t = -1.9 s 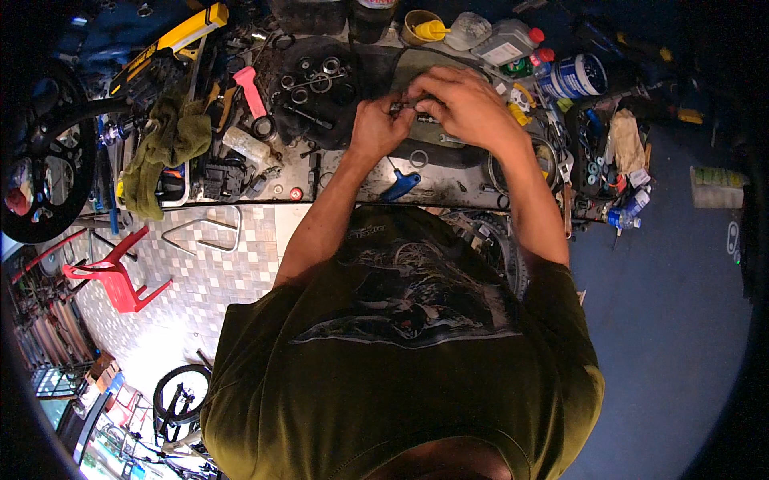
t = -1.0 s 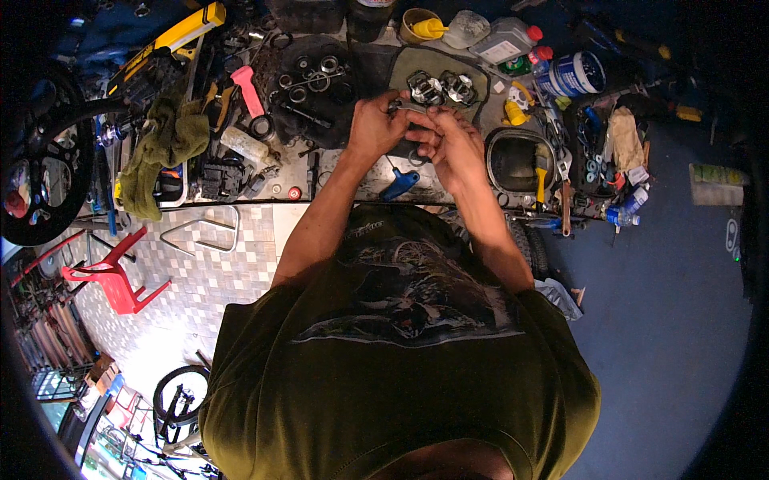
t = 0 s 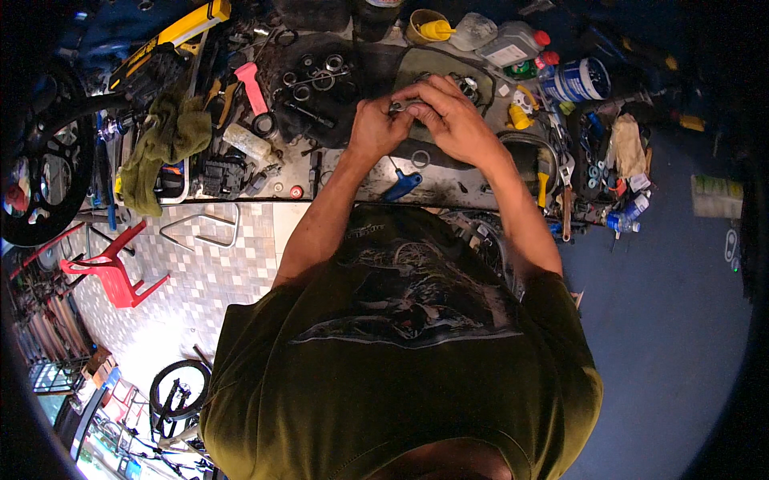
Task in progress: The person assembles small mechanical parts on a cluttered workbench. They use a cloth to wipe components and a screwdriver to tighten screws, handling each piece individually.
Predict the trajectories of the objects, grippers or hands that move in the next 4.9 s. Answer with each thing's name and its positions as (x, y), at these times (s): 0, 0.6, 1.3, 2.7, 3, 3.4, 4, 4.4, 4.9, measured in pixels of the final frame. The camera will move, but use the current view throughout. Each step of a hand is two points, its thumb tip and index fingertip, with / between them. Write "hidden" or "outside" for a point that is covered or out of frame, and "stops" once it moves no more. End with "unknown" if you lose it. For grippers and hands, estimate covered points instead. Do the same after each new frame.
small silver open-end wrench: (415, 103) (414, 99) (419, 112) (428, 98) (428, 103) (430, 98) (425, 108) stops
right hand: (415, 109)/(401, 96) (418, 107)/(404, 95) (414, 118)/(414, 98) (418, 106)/(413, 93) (418, 109)/(416, 98) (419, 104)/(414, 93) (415, 111)/(419, 102) (426, 115)/(430, 102) (413, 115)/(418, 95)

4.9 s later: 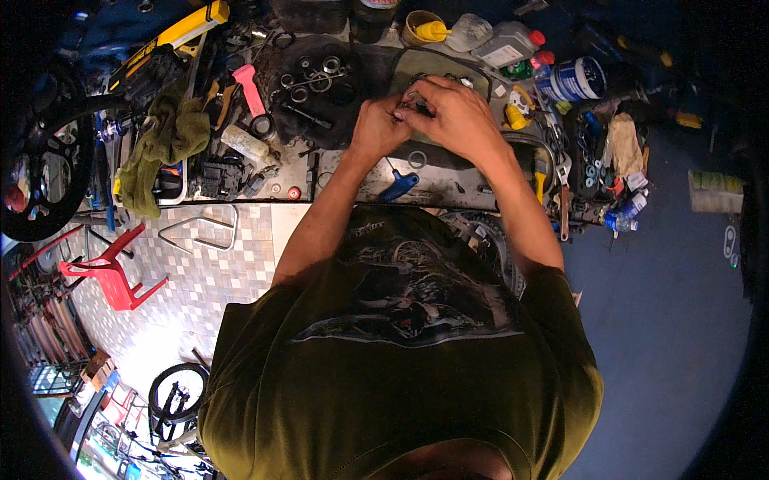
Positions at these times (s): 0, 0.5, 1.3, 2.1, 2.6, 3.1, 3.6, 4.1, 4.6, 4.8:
small silver open-end wrench: (419, 104) (417, 107) (410, 109) (413, 110) (413, 117) (407, 121) (403, 107) (402, 99) (404, 99) (402, 105)
left hand: (409, 115)/(407, 106) (411, 113)/(407, 106) (407, 115)/(398, 114) (411, 115)/(401, 109) (412, 118)/(400, 109) (398, 114)/(394, 105) (398, 113)/(394, 109) (399, 113)/(394, 108) (401, 112)/(394, 108) (400, 108)/(389, 116)
right hand: (409, 115)/(414, 95) (409, 114)/(415, 93) (405, 118)/(410, 98) (414, 115)/(410, 94) (417, 120)/(402, 99) (408, 121)/(396, 98) (401, 113)/(402, 96) (395, 110)/(405, 93) (411, 106)/(402, 90) (414, 111)/(396, 96)

